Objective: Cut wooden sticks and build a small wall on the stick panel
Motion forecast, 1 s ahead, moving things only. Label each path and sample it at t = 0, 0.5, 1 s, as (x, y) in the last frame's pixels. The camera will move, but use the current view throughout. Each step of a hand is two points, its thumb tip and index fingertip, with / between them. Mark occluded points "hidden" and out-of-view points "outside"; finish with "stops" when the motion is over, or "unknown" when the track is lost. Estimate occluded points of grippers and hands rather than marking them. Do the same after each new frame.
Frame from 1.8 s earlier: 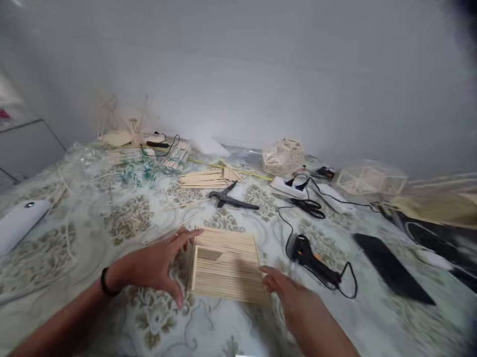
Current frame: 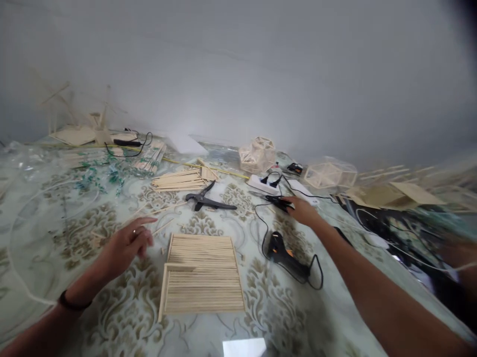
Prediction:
black-handled scissors: (276, 201) (314, 214) hidden
left hand: (151, 230)/(156, 228) (156, 247)/(167, 243) (160, 348)/(183, 249)
right hand: (287, 208)/(279, 201) (326, 217)/(322, 217) unknown

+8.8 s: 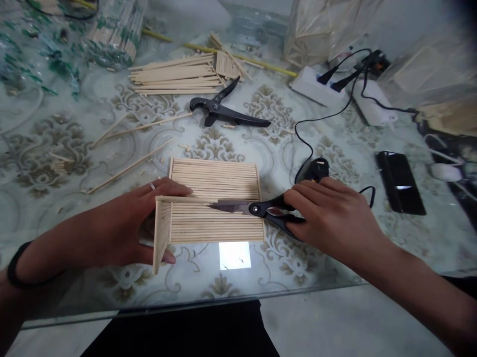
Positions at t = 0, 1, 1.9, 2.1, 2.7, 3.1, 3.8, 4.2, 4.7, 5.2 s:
black-handled scissors: (265, 209) (264, 213) (263, 214) (264, 216) (270, 216) (343, 150) (275, 108) stops
left hand: (170, 256)/(191, 206) (174, 255)/(193, 210) (172, 244)/(195, 202) (171, 242)/(194, 204) (172, 254)/(194, 211) (170, 249)/(195, 206) (173, 244)/(196, 207) (176, 245)/(187, 206) stops
right hand: (284, 201)/(294, 216) (279, 209)/(290, 220) (280, 209)/(292, 223) (284, 213)/(293, 224) (295, 211)/(298, 219) (347, 164)/(365, 161) (289, 137)/(283, 141) (212, 211)/(209, 210) stops

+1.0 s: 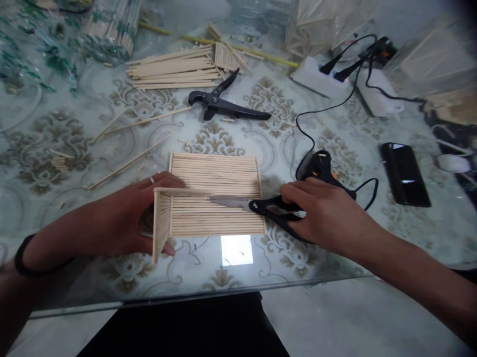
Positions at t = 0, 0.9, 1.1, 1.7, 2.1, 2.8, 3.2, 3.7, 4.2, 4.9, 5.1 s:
black-handled scissors: (264, 206) (263, 207) (264, 209) (270, 209) (347, 140) (277, 100) stops
left hand: (174, 247)/(192, 204) (173, 237)/(195, 196) (172, 235)/(194, 197) (173, 247)/(194, 204) (170, 242)/(195, 199) (173, 237)/(195, 200) stops
right hand: (280, 202)/(290, 212) (280, 202)/(292, 215) (284, 206)/(294, 216) (295, 203)/(298, 211) (349, 155)/(368, 151) (289, 128)/(283, 133) (212, 205)/(209, 203) (213, 203)/(208, 205) (214, 203)/(210, 204) (216, 199)/(215, 205) (220, 192)/(216, 197)

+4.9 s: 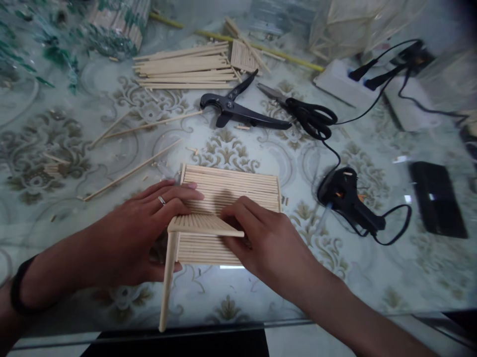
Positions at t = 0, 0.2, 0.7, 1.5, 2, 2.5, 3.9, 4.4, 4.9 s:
dark metal cutting pliers: (236, 110) (236, 110) (231, 112) (331, 157) (280, 247) (307, 227) (233, 121) stops
left hand: (180, 261)/(195, 220) (179, 261)/(195, 219) (174, 268)/(194, 218) (176, 266)/(200, 217) (180, 272)/(201, 216) (173, 263)/(194, 215) (174, 268)/(195, 214) (175, 266)/(197, 218) (166, 329)/(196, 224)
right hand: (226, 220)/(225, 227) (233, 214)/(228, 219) (253, 130)/(235, 76) (361, 190)/(373, 104) (325, 293)/(313, 231) (347, 265)/(346, 205) (240, 145)/(240, 100) (333, 248)/(353, 257) unknown

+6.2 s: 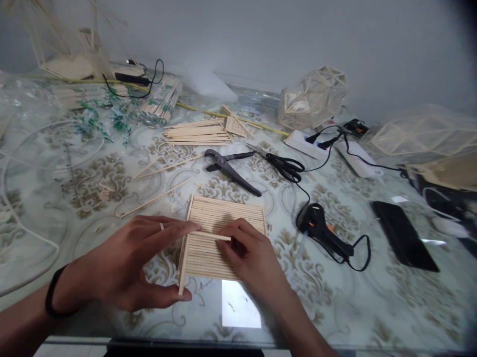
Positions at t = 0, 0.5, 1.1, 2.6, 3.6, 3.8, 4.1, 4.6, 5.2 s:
long thin wooden stick: (155, 197) (155, 197) (155, 197) (158, 181) (275, 271) (263, 269) (236, 252) (233, 279) (227, 279)
left hand: (180, 288)/(203, 227) (183, 305)/(201, 230) (183, 288)/(200, 233) (142, 201)/(137, 204) (104, 235)/(105, 234) (142, 270)/(152, 233) (177, 280)/(186, 225) (177, 274)/(189, 228) (177, 269)/(190, 230)
right hand: (222, 238)/(216, 238) (222, 239)/(220, 244) (221, 239)/(220, 244) (314, 233)/(304, 228) (312, 291)/(307, 288) (275, 269)/(270, 275) (245, 252)/(242, 257) (244, 277)/(238, 280) (230, 280)/(231, 285)

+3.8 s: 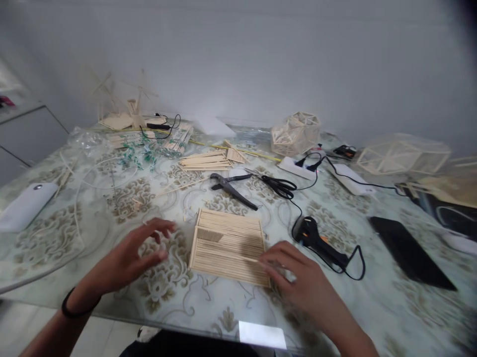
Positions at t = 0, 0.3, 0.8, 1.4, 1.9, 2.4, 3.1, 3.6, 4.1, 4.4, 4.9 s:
long thin wooden stick: (257, 262) (237, 252) (235, 274) (230, 275) (227, 275) (228, 275) (244, 288) (235, 310) (227, 312) (224, 306) (224, 304)
left hand: (167, 252)/(174, 229) (189, 274)/(198, 226) (189, 270)/(200, 230) (190, 265)/(201, 233) (186, 259)/(199, 234) (187, 261)/(201, 234) (191, 264)/(200, 234) (197, 280)/(201, 249) (188, 267)/(209, 244) (209, 225)/(227, 238) (214, 227)/(225, 248)
right hand: (265, 261)/(263, 267) (244, 252)/(242, 257) (243, 271)/(239, 275) (232, 274)/(233, 279) (223, 271)/(220, 275) (224, 272)/(221, 274) (249, 290)/(247, 294) (228, 282)/(224, 262) (225, 285)/(220, 271) (224, 284)/(219, 269) (224, 283)/(220, 265)

